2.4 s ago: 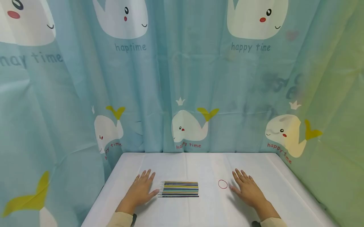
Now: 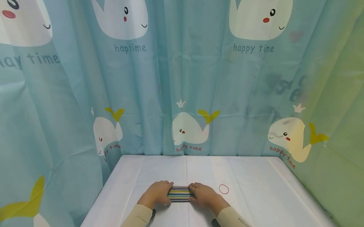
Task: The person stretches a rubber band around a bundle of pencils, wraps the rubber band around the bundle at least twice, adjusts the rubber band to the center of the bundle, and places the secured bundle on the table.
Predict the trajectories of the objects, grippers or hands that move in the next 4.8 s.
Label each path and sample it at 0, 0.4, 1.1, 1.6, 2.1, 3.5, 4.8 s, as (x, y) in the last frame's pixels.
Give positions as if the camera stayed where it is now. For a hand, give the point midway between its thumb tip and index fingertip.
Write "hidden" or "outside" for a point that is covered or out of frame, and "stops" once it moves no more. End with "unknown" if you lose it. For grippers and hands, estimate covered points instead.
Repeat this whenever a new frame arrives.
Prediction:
bundle of colored pencils: (180, 194) (180, 195) (179, 198) (180, 199) (180, 200) (181, 189) (185, 176)
left hand: (171, 194) (171, 195) (171, 200) (171, 202) (171, 204) (174, 189) (176, 174)
right hand: (189, 194) (188, 196) (189, 200) (191, 202) (191, 202) (191, 192) (198, 178)

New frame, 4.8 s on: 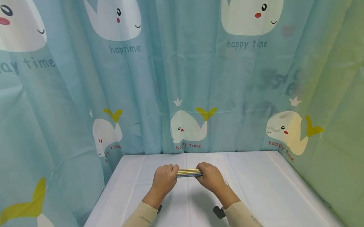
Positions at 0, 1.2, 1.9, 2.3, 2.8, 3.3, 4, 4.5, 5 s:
bundle of colored pencils: (184, 173) (186, 173) (187, 169) (188, 169) (190, 169) (190, 166) (192, 162) (190, 162) (189, 159)
left hand: (175, 171) (176, 174) (184, 171) (164, 157) (170, 162) (187, 164) (183, 160) (182, 157) (178, 154)
right hand: (196, 174) (202, 173) (199, 166) (198, 165) (196, 165) (200, 163) (199, 159) (197, 161) (198, 156)

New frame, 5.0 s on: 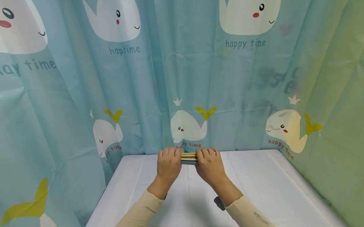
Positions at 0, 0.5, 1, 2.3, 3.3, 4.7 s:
bundle of colored pencils: (189, 158) (190, 159) (189, 158) (182, 153) (183, 157) (186, 161)
red rubber band: (225, 183) (225, 183) (225, 183) (223, 182) (221, 177) (204, 161)
left hand: (178, 154) (180, 155) (178, 155) (169, 149) (172, 153) (175, 156)
right hand: (198, 155) (209, 158) (211, 154) (225, 187) (221, 173) (208, 152)

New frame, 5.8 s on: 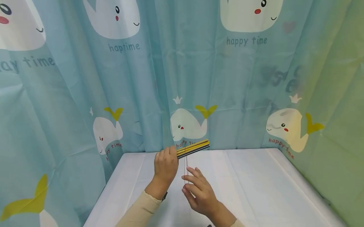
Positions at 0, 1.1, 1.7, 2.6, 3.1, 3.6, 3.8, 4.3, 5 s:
bundle of colored pencils: (186, 151) (192, 172) (194, 170) (190, 162) (190, 164) (193, 165) stops
red rubber band: (186, 165) (205, 174) (209, 171) (209, 160) (213, 163) (208, 164) stops
left hand: (173, 153) (180, 163) (183, 163) (177, 159) (175, 159) (181, 160) (182, 161) (183, 160) (181, 157)
right hand: (184, 188) (208, 172) (211, 167) (222, 164) (213, 162) (201, 168) (197, 172) (211, 163) (206, 168)

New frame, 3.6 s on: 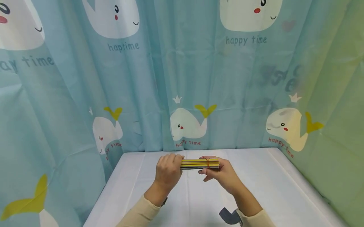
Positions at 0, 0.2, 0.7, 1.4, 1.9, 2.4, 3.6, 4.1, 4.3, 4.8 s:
bundle of colored pencils: (193, 164) (195, 165) (195, 164) (193, 164) (194, 165) (195, 163) (198, 164) (198, 165) (197, 164) (200, 166)
red rubber band: (208, 163) (207, 165) (208, 164) (205, 165) (205, 165) (203, 164) (203, 164) (200, 166) (197, 164) (200, 166)
left hand: (181, 159) (182, 160) (183, 159) (181, 157) (182, 159) (184, 158) (185, 161) (186, 162) (183, 162) (188, 164)
right hand: (201, 167) (196, 171) (211, 162) (206, 167) (205, 169) (203, 166) (205, 162) (202, 166) (207, 165) (201, 165)

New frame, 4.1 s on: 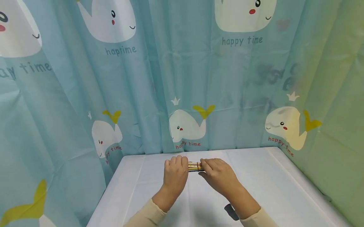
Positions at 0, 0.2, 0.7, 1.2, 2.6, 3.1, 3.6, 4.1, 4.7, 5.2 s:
bundle of colored pencils: (197, 166) (195, 165) (199, 167) (201, 167) (196, 170) (194, 174) (194, 174) (193, 178) (195, 180) (194, 184)
red rubber band: (198, 166) (195, 165) (199, 167) hidden (198, 170) (194, 174) (195, 174) (193, 178) (195, 180) (194, 184)
left hand: (184, 164) (182, 163) (186, 165) (188, 166) (189, 175) (186, 179) (188, 177) (186, 182) (188, 182) (187, 186)
right hand: (201, 167) (205, 166) (199, 166) (196, 167) (202, 167) (201, 175) (203, 173) (199, 179) (201, 179) (200, 183)

